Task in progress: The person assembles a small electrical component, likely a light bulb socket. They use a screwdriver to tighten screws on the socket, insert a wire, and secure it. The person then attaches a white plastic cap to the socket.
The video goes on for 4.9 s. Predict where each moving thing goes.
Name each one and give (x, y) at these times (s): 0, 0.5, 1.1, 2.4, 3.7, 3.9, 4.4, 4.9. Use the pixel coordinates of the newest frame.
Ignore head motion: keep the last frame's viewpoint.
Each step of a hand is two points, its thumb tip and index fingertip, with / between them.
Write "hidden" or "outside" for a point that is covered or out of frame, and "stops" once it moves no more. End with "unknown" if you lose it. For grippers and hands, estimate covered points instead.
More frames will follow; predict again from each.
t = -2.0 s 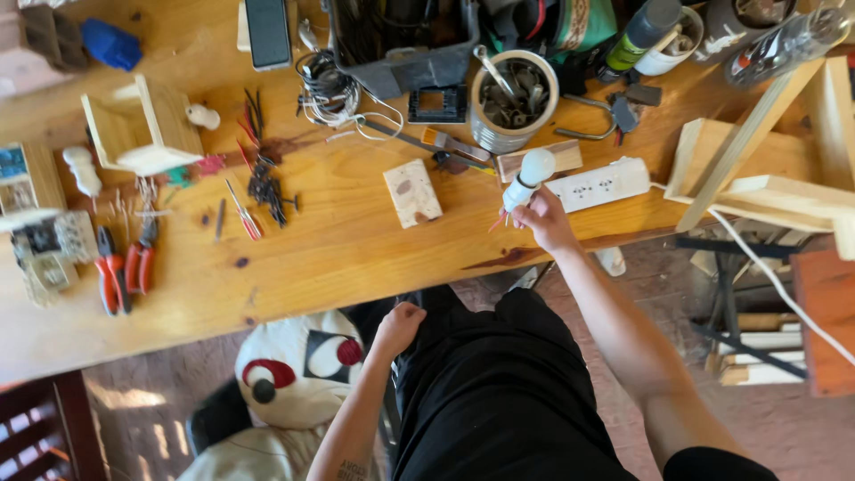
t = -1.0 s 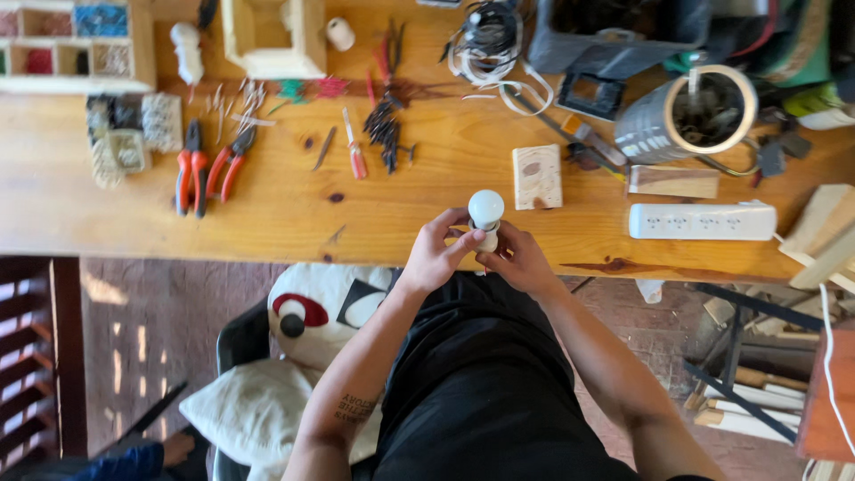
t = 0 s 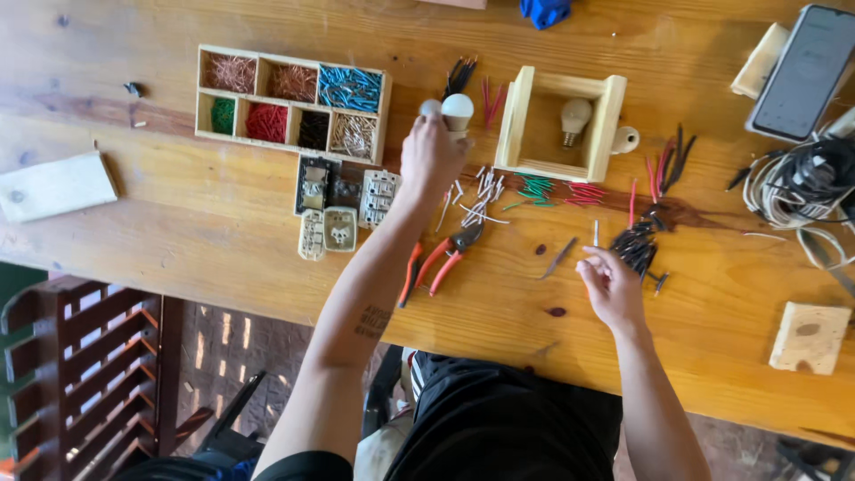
white bulb in wired socket: (457, 115) (492, 116) outside stops
white domed socket cap: (628, 139) (628, 139) (650, 162) (580, 127) (570, 94) (580, 85) (559, 86) (569, 88)
white flared socket collar: (617, 140) (617, 140) (639, 148) (550, 123) (536, 108) stops
white threaded socket ring: hidden hidden (682, 176) (557, 143) (554, 135) (564, 125) (551, 133) (554, 133)
left hand: (464, 143)/(442, 127) (501, 147)/(478, 100) (447, 179)/(451, 167) (552, 131)/(551, 118) (552, 138)/(557, 120) (558, 130)/(562, 116) (545, 137)/(555, 118) (544, 145)/(557, 120)
right hand: (579, 265)/(581, 248) (634, 209)/(654, 193) (655, 181)/(699, 159) (542, 154)/(566, 136) (544, 149)/(565, 119) (551, 147)/(571, 115) (545, 145)/(560, 117) (547, 144)/(562, 119)

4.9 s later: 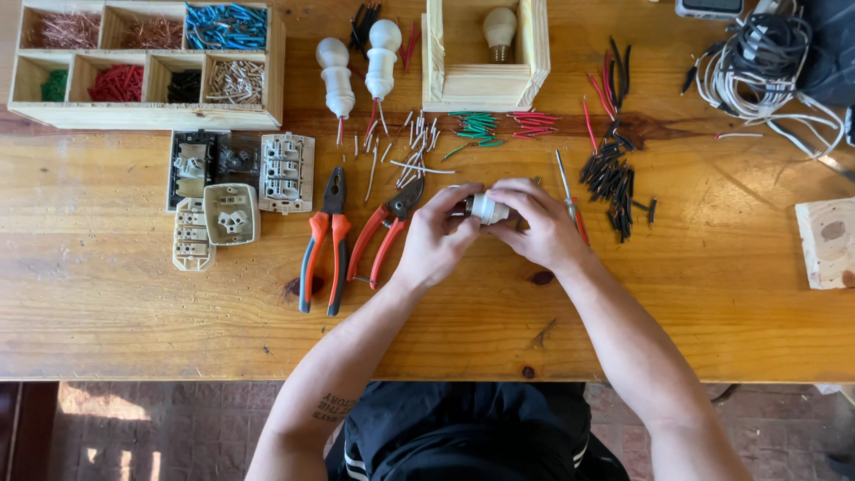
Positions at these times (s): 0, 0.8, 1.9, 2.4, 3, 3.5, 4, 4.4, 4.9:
white domed socket cap: (498, 210) (496, 211) (492, 215) (476, 233) (494, 222) (497, 224) (495, 221) stops
metal and black socket core: (468, 206) (465, 206) (465, 209) (466, 215) (467, 223) (471, 225) (469, 217) stops
left hand: (477, 222)/(479, 189) (476, 222)/(476, 188) (482, 210)/(471, 204) (459, 208)/(449, 229) (481, 227)/(473, 206) (490, 242)/(482, 206) (483, 212)/(471, 217) (480, 224)/(473, 206) (482, 231)/(467, 208)
right hand: (481, 222)/(487, 194) (480, 222)/(484, 193) (475, 241)/(482, 192) (470, 242)/(463, 234) (489, 230)/(478, 245) (493, 232)/(480, 229) (475, 245)/(484, 196) (475, 239)/(484, 192) (473, 237)/(484, 194)

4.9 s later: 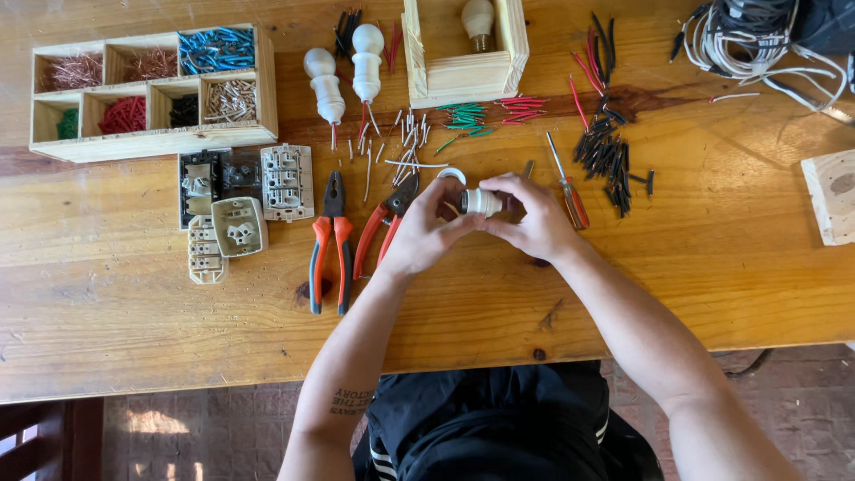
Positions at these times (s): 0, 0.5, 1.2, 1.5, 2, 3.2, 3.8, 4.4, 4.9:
white domed socket cap: (492, 203) (493, 208) (483, 204) (483, 213) (489, 212) (493, 210) (540, 168) (519, 179) (518, 156)
white threaded socket ring: (476, 202) (477, 207) (473, 202) (469, 213) (477, 213) (479, 211) (457, 179) (483, 180) (483, 180)
metal and black socket core: (464, 202) (465, 203) hidden hidden hidden (466, 209) (524, 160) (494, 177) (447, 175)
left hand: (481, 220)/(465, 199) (476, 214)/(464, 199) (470, 195)/(466, 206) (466, 195)/(463, 223) (472, 200)/(467, 220) (478, 215)/(465, 213) (462, 196)/(444, 170) (502, 193)/(494, 150) (453, 188)/(441, 159)
right hand: (472, 226)/(478, 183) (474, 228)/(483, 188) (470, 220)/(481, 180) (470, 225)/(472, 188) (477, 228)/(478, 191) (479, 231)/(482, 192) (531, 178)/(538, 150) (510, 194)/(512, 157) (517, 173)/(512, 132)

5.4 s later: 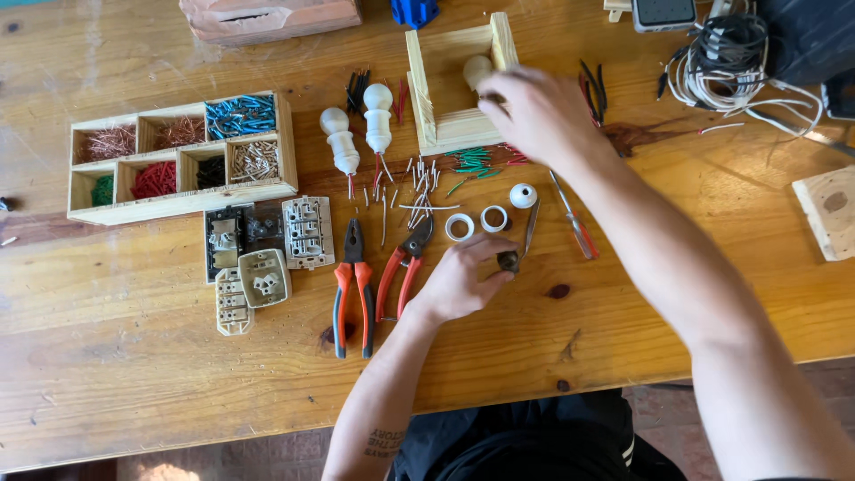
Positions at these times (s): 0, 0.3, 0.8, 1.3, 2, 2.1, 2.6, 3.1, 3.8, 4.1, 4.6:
metal and black socket core: (508, 261) (504, 260) (496, 251) (481, 240) (467, 232) (467, 234) (482, 248) (497, 254) (493, 255) stops
bare white light bulb: (477, 72) (474, 69) (468, 63) (459, 79) (474, 100) stops
small orange-handled screwdriver: (572, 218) (572, 218) (572, 218) (572, 218) (572, 218) (572, 218) (572, 218) (572, 218) (572, 218) (572, 218) (624, 187)
left hand: (509, 275)/(517, 247) (508, 274)/(514, 249) (500, 266)/(505, 240) (488, 247)/(481, 225) (456, 237)/(469, 216) (456, 237)/(467, 217) (478, 256)/(469, 235) (497, 265)/(504, 239) (492, 266)/(499, 247) (491, 266)/(496, 250) (498, 271)/(492, 256)
right hand: (483, 103)/(483, 93) (479, 79)/(485, 86) (465, 85)/(476, 46) (466, 91)/(456, 68) (532, 189)/(521, 171) (547, 218)/(541, 211) (535, 252)/(537, 244) (546, 229)/(540, 227) (538, 246)/(534, 237) (576, 247)/(597, 231) (641, 185)/(658, 174)

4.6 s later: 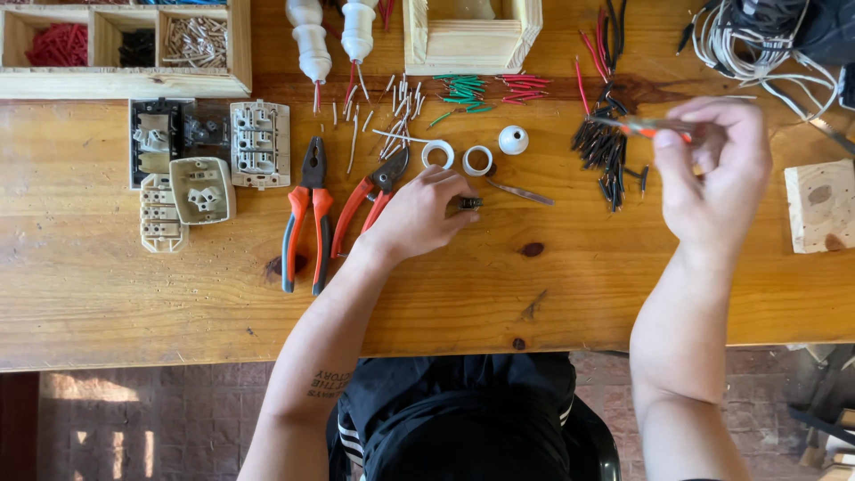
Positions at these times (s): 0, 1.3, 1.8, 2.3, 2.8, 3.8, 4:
small orange-handled screwdriver: (641, 128) (490, 187) (485, 211) (507, 191) (501, 204) stops
right hand: (652, 135)/(675, 124) (487, 187)/(493, 165) (478, 230)/(476, 213) (513, 190)/(506, 174) (509, 207)/(496, 207) (508, 199)/(499, 209) (521, 206)/(505, 209)

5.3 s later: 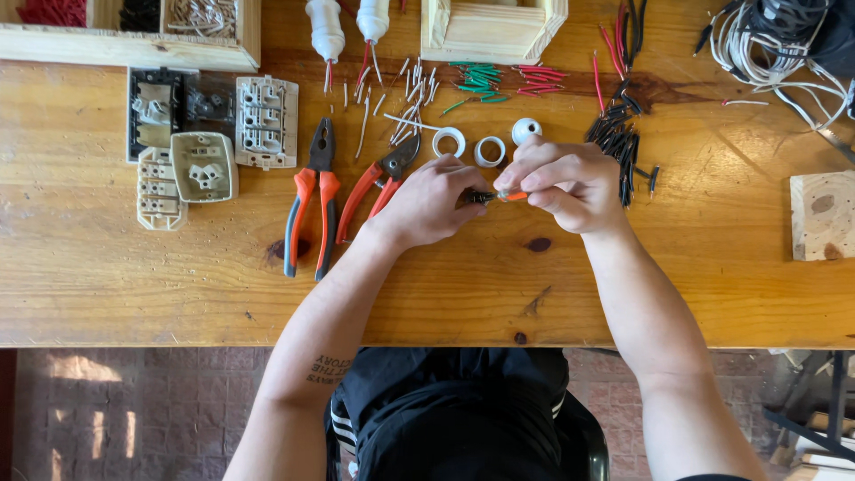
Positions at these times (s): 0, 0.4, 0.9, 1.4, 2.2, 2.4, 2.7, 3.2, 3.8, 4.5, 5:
small orange-handled screwdriver: (508, 195) (504, 190) (517, 185) (530, 180) (531, 183) (535, 185) (532, 181) (534, 182) (533, 177) (538, 174) (576, 147)
right hand: (526, 204)/(521, 196) (528, 198)/(513, 193) (542, 208)/(542, 186) (566, 190)/(564, 174) (557, 186)/(554, 175) (556, 190)/(550, 174) (559, 185)/(552, 167) (559, 182)/(555, 168) (560, 179)/(555, 166) (565, 177)/(559, 166) (566, 126)/(576, 113)

